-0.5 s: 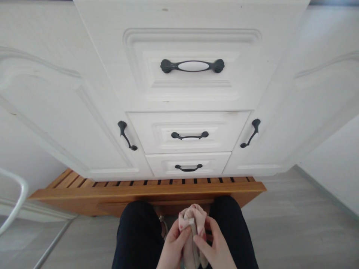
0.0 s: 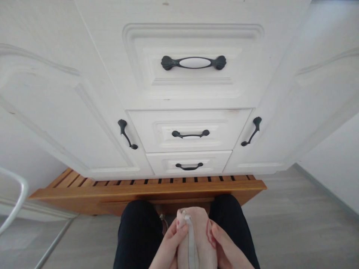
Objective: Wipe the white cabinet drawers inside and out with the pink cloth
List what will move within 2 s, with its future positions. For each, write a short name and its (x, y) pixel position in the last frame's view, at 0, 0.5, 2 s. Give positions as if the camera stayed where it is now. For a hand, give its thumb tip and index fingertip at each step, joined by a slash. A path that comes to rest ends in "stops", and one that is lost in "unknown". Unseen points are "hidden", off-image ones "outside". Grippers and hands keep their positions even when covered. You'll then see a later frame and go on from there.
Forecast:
pink cloth: (195, 238) (193, 238) (198, 209)
left hand: (188, 226)/(190, 217) (182, 222)/(188, 218) unknown
right hand: (211, 228)/(197, 223) (203, 229)/(197, 219) (196, 222)/(199, 204)

